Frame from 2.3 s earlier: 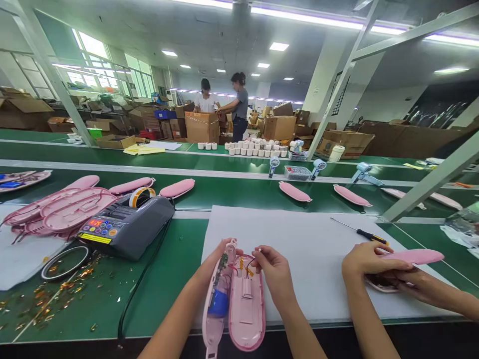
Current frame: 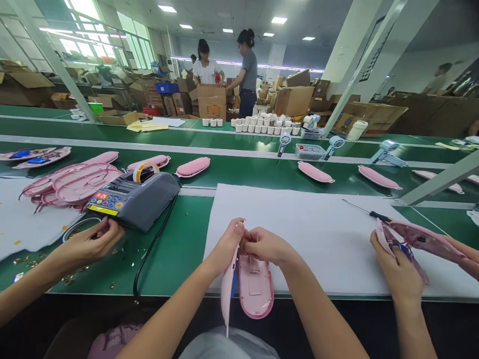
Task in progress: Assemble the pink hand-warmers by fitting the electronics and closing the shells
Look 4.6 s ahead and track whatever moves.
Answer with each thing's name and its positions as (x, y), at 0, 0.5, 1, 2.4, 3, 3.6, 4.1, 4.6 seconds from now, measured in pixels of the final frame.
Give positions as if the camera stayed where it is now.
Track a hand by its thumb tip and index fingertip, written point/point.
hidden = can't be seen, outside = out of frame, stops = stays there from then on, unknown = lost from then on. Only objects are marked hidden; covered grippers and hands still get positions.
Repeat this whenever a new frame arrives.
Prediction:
pink hand-warmer: (245, 279) (248, 276) (245, 272) (229, 229) (228, 230) (225, 230) (230, 236) (229, 237)
left hand: (243, 222)/(248, 224) (249, 225)/(243, 221) (233, 229)/(239, 212) (213, 222)/(225, 197) (218, 223)/(231, 214) (219, 217)/(215, 196) (228, 219)/(224, 205) (213, 209)/(230, 207)
right hand: (346, 243)/(346, 242) (249, 241)/(249, 244) (256, 243)/(265, 241) (234, 242)/(241, 217) (237, 242)/(239, 216) (234, 242)/(236, 218) (237, 232)/(233, 218) (236, 227)/(229, 221)

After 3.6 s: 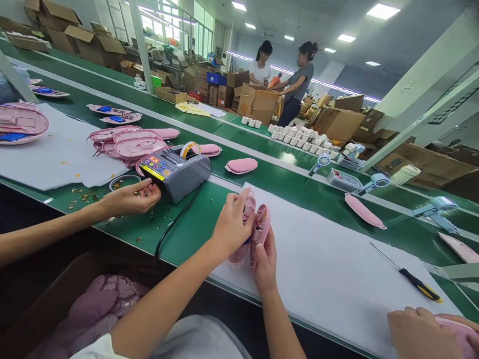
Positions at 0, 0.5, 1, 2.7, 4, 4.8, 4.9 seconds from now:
left hand: (250, 213)/(251, 192) (259, 218)/(256, 203) (249, 204)/(260, 207) (241, 223)/(244, 216) (242, 224)/(246, 214) (238, 229)/(242, 208) (239, 229)/(242, 208)
right hand: (259, 242)/(263, 220) (263, 234)/(259, 219) (264, 228)/(254, 221) unknown

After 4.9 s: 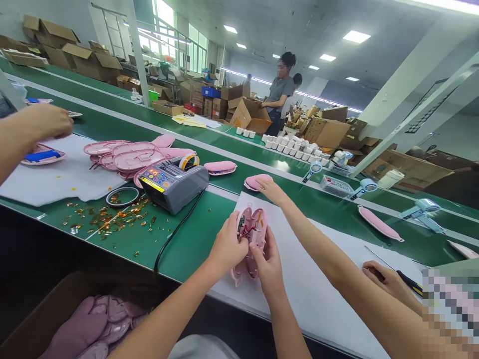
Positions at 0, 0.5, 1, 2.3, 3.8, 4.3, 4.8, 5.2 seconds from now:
pink hand-warmer: (251, 239) (248, 239) (245, 242) (244, 238) (254, 251) (245, 273) (253, 252) (255, 246)
left hand: (240, 239)/(242, 217) (239, 233)/(239, 220) (240, 234)/(242, 216) (255, 232)/(241, 210) (252, 249)/(254, 226) (150, 203)/(152, 219) (271, 228)/(271, 234) (239, 238)/(245, 234)
right hand: (253, 242)/(262, 222) (248, 248)/(259, 228) (251, 246)/(255, 227) (247, 250)/(251, 230) (473, 294)/(403, 278) (273, 213)/(253, 237) (291, 205)/(274, 224) (264, 248)/(265, 242)

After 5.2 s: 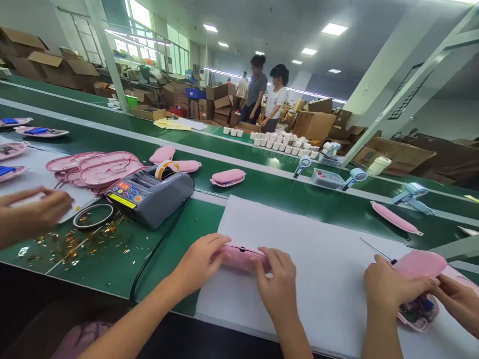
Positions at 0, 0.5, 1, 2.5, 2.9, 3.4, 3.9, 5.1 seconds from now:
pink hand-warmer: (242, 258) (238, 253) (244, 259) (241, 263) (243, 259) (270, 191) (277, 184) (277, 184)
pink hand-warmer: (228, 177) (228, 177) (228, 177) (228, 177) (228, 177) (228, 177) (228, 177) (229, 224)
left hand: (224, 251)/(231, 245) (226, 249)/(235, 248) (227, 258)/(232, 247) (211, 260)/(215, 251) (217, 248)/(222, 245) (233, 211)/(230, 203) (238, 235)/(241, 225) (241, 253)/(224, 199)
right hand: (253, 259)/(254, 251) (252, 255)/(245, 253) (259, 267)/(261, 258) (266, 277)/(269, 268) (270, 265)/(268, 271) (284, 198)/(280, 201) (251, 183)/(253, 182) (239, 250)/(241, 214)

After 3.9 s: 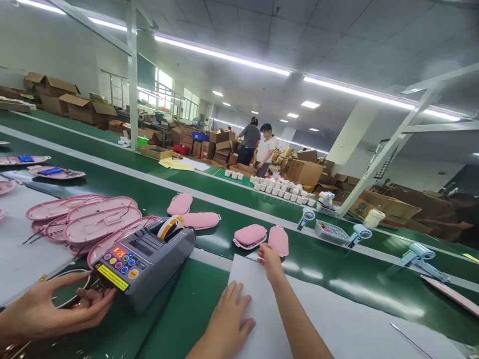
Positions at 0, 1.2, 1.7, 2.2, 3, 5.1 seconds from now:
pink hand-warmer: (250, 236) (250, 317) (256, 344) (249, 308) (243, 344) (251, 358)
left hand: (251, 323)/(252, 302) outside/(243, 278) (265, 303)/(279, 302) (247, 287)/(256, 280) (246, 286)/(257, 289) (256, 309)/(260, 290)
right hand: (260, 239)/(262, 237) outside/(274, 317) outside/(261, 308) (243, 347)/(253, 291) (258, 345)/(242, 346) (270, 313)/(263, 311)

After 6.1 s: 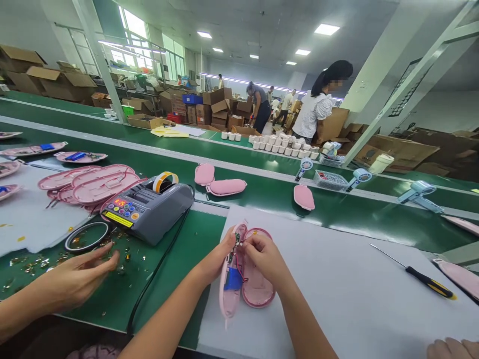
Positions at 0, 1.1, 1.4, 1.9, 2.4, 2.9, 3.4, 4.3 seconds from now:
pink hand-warmer: (244, 273) (250, 275) (250, 275) (249, 276) (250, 276) (252, 276) (255, 274) (242, 258)
left hand: (236, 232)/(248, 227) (236, 236)/(249, 226) (239, 234)/(250, 226) (237, 233)/(251, 227) (239, 234)/(249, 227) (238, 239)/(251, 226) (242, 249)/(254, 228) (234, 232)/(234, 214)
right hand: (246, 244)/(246, 255) (248, 248)/(249, 256) (248, 249)/(242, 246) (247, 246)/(245, 249) (248, 251)/(243, 256) (253, 250)/(249, 256) (256, 254)/(257, 261) (247, 250)/(253, 246)

